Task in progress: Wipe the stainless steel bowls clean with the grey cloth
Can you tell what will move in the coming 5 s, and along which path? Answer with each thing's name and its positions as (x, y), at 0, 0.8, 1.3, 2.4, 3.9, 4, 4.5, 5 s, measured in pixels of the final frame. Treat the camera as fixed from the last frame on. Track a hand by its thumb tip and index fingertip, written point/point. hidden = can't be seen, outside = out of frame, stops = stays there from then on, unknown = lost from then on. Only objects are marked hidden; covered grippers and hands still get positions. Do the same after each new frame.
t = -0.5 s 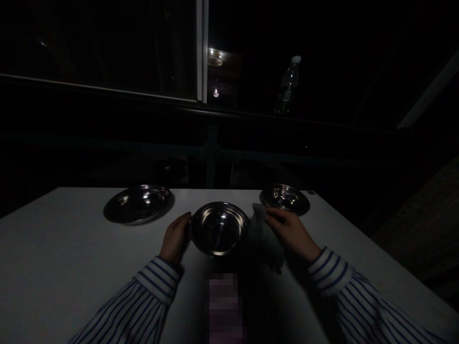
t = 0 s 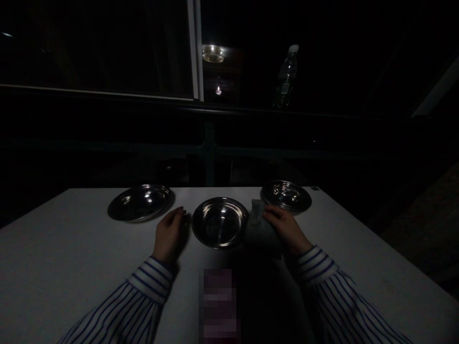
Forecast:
grey cloth: (261, 230) (263, 216) (250, 205) (262, 203) (273, 188) (273, 188) (264, 191) (256, 198)
left hand: (186, 210)/(186, 208) (250, 195)/(247, 197) (235, 189)/(232, 195) (267, 205)/(256, 191) (279, 223)/(274, 204) (277, 218)/(273, 200) (262, 198)/(261, 198) (255, 190)/(254, 194)
right hand: (261, 212)/(255, 210) (262, 200)/(254, 195) (262, 209)/(251, 201) (267, 194)/(258, 189) (292, 172)/(292, 165) (291, 173)/(292, 166) (283, 176)/(284, 169) (258, 207)/(264, 207)

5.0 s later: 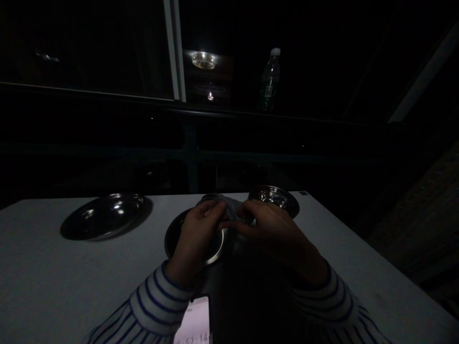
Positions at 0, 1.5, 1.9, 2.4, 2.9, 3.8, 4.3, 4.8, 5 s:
grey cloth: (229, 211) (240, 211) (263, 221) (270, 250) (237, 245) (233, 225) (231, 220) (253, 232) (255, 235)
left hand: (228, 202)/(229, 206) (199, 206)/(199, 211) (229, 233)/(228, 211) (238, 255)/(246, 250) (235, 221)/(236, 216) (220, 203)/(216, 205) (226, 219)/(222, 207) (218, 218)/(217, 213) (217, 246)/(215, 249)
right hand: (231, 222)/(240, 220) (286, 186)/(282, 190) (276, 186)/(269, 184) (283, 189)/(273, 184) (257, 207)/(251, 196) (246, 214)/(244, 207) (238, 210)/(235, 210) (259, 218)/(254, 215) (262, 223)/(258, 221)

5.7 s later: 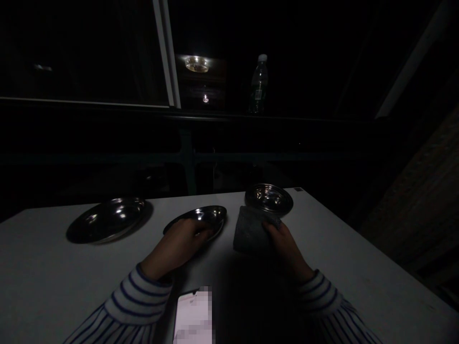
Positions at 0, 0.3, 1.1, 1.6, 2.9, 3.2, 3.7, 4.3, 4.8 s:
stainless steel bowl: (196, 226) (202, 224) (203, 225) (183, 220) (186, 224) (188, 224) (191, 217) (189, 222) (192, 224)
grey cloth: (255, 231) (254, 232) (238, 212) (203, 209) (207, 211) stops
left hand: (214, 231)/(215, 236) (210, 223)/(211, 229) (196, 205)/(205, 205) (186, 201)/(196, 202) (191, 205)/(201, 211) (191, 206)/(199, 215) (191, 206)/(198, 211) (191, 207)/(201, 212) (191, 203)/(192, 227)
right hand: (263, 220)/(259, 216) (262, 221)/(257, 217) (235, 219)/(235, 206) (198, 234)/(198, 210) (196, 245)/(190, 223) (194, 247)/(188, 227) (198, 246)/(189, 228) (203, 239)/(197, 219) (197, 248)/(190, 226)

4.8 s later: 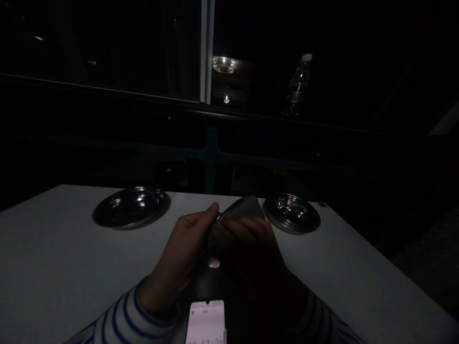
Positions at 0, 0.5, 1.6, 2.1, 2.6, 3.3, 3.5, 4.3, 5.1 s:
stainless steel bowl: (229, 231) (228, 233) (228, 233) (221, 232) (227, 236) (215, 230) (215, 233) (219, 236) (223, 240)
grey cloth: (239, 213) (240, 214) (240, 215) (232, 223) (239, 217) (238, 225) (238, 225) (238, 225) (243, 223)
left hand: (223, 206)/(223, 233) (222, 203)/(220, 232) (225, 208)/(223, 230) (228, 210)/(228, 227) (225, 210)/(223, 230) (212, 202)/(215, 219) (213, 202)/(216, 219) (224, 210)/(222, 230) (222, 204)/(222, 235)
right hand: (226, 257)/(219, 230) (231, 244)/(226, 221) (223, 261)/(214, 240) (229, 247)/(225, 225) (222, 263)/(216, 237) (222, 266)/(216, 249) unknown

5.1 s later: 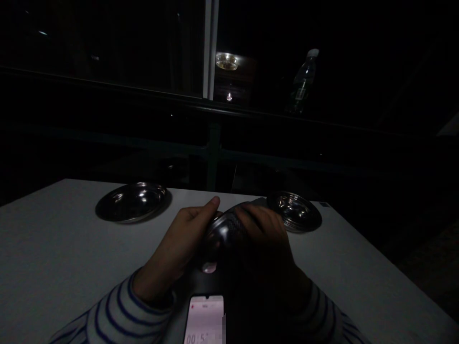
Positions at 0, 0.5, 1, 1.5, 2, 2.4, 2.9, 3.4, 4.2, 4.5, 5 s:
right hand: (235, 238)/(232, 216) (226, 252)/(221, 229) (234, 247)/(231, 224) (233, 244)/(232, 218) (235, 241)/(233, 217) (239, 239)/(234, 217) (231, 244)/(229, 219) (220, 258)/(216, 233) (222, 255)/(219, 231) (232, 246)/(229, 223) (237, 236)/(235, 213)

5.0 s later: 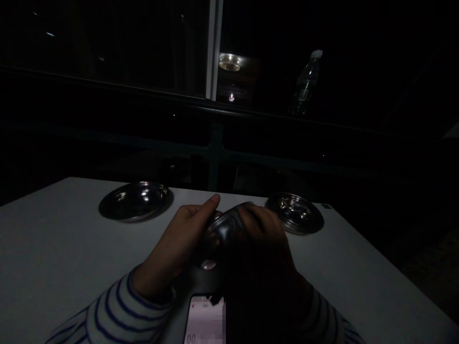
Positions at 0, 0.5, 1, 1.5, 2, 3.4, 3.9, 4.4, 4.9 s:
grey cloth: (242, 222) (244, 217) (244, 216) (245, 217) (245, 223) (251, 215) (252, 218) (247, 217) (248, 216)
left hand: (222, 195)/(222, 231) (227, 205)/(224, 225) (227, 205)/(224, 227) (229, 203)/(224, 231) (225, 202)/(227, 225) (222, 201)/(223, 219) (225, 203)/(225, 221) (228, 203)/(224, 231) (224, 197)/(227, 233)
right hand: (238, 236)/(236, 213) (231, 246)/(229, 221) (226, 253)/(221, 230) (228, 249)/(225, 224) (220, 260)/(211, 246) (235, 250)/(233, 228) (245, 234)/(241, 215) (227, 253)/(221, 233) (229, 247)/(227, 225)

